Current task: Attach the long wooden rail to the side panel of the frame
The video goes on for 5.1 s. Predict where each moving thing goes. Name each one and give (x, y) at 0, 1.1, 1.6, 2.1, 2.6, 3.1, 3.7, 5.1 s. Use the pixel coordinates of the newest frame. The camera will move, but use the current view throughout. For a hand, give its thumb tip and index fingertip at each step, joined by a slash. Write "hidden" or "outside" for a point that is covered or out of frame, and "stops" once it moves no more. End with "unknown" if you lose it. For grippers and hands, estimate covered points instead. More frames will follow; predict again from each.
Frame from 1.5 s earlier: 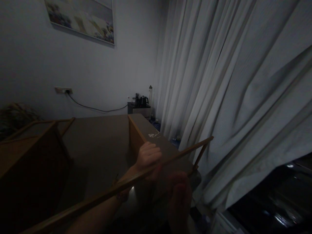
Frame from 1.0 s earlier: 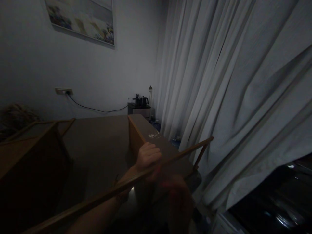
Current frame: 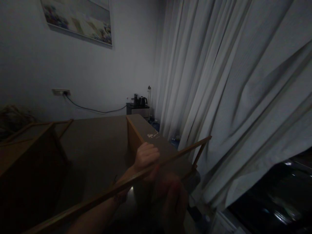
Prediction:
right hand: (172, 183)/(162, 192) (167, 193)/(162, 184) (171, 189)/(163, 184) (167, 194)/(163, 187) (167, 189)/(164, 186) (172, 187)/(168, 180) (169, 180)/(163, 180) (173, 184)/(171, 176)

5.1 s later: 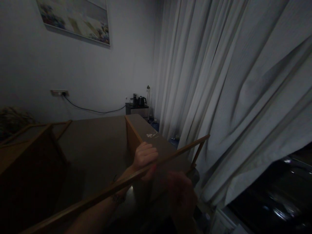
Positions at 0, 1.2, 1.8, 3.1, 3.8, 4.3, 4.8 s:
left hand: (158, 165)/(160, 166) (157, 164)/(158, 167) (158, 165)/(158, 168) (157, 165)/(158, 167) (154, 168)/(151, 166) unknown
right hand: (171, 183)/(169, 174) (171, 182)/(165, 178) (175, 180)/(170, 175) (163, 191)/(158, 201) (168, 179)/(165, 193) unknown

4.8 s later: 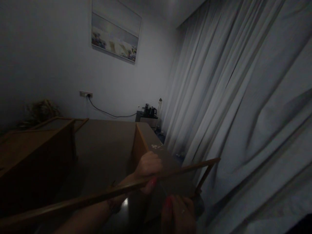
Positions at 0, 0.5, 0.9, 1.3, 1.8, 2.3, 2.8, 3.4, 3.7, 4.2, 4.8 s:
small metal hex key: (163, 189) (164, 196) (164, 202) (165, 192) (165, 191) (163, 190) (163, 191) (166, 194) (164, 197) (161, 202) (160, 199)
left hand: (158, 180)/(155, 177) (158, 178)/(160, 184) (157, 179)/(160, 186) (153, 174)/(163, 176) (159, 174)/(157, 174) (165, 172)/(162, 170) (161, 176)/(163, 171) (162, 172)/(155, 175) (163, 168)/(156, 173) stops
right hand: (168, 202)/(163, 202) (169, 203)/(162, 204) (171, 204)/(163, 208) (168, 197)/(164, 211) (170, 197)/(166, 213) (169, 200)/(165, 191) (167, 201)/(162, 193) (171, 207)/(165, 194) unknown

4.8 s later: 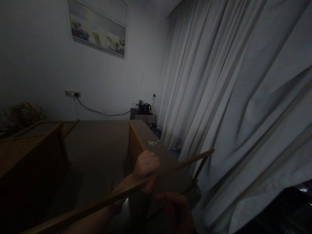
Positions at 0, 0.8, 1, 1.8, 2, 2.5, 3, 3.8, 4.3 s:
small metal hex key: (160, 197) (161, 189) (163, 196) (164, 196) (162, 194) (163, 196) (162, 199) (166, 196) (162, 200)
left hand: (160, 167)/(155, 171) (161, 167)/(154, 171) (161, 167)/(154, 171) (160, 166)/(154, 171) (160, 167)/(154, 171) (161, 166)/(153, 172) (161, 166)/(153, 172) (160, 170)/(154, 175) (158, 173)/(157, 175)
right hand: (170, 204)/(166, 198) (175, 202)/(158, 207) (171, 206)/(157, 209) (179, 200)/(166, 202) (179, 197)/(164, 206) (176, 205)/(163, 199) (173, 199)/(167, 195) (177, 198)/(177, 186) (170, 209)/(161, 206)

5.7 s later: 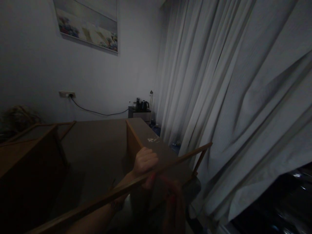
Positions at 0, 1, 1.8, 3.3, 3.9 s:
small metal hex key: hidden (162, 193) (162, 192) (165, 187) (161, 193)

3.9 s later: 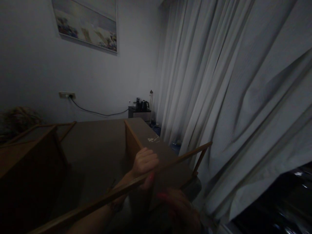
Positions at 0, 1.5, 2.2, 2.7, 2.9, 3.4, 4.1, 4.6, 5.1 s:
small metal hex key: (160, 193) (163, 192) (160, 194) (165, 186) (164, 187) (162, 197) (164, 192) (165, 191) (159, 196)
left hand: (154, 173)/(156, 175) (155, 174)/(154, 174) (155, 173)/(158, 176) (153, 172)/(155, 174) (154, 172)/(157, 174) (154, 175)/(156, 174) (154, 173)/(163, 171) (154, 173)/(163, 169) (153, 173)/(160, 174)
right hand: (170, 210)/(161, 198) (168, 202)/(164, 188) (169, 205)/(162, 196) (175, 191)/(168, 184) (175, 196)/(170, 187) (166, 201)/(157, 207) (167, 188)/(161, 207) (168, 186)/(162, 210) (164, 210)/(159, 198)

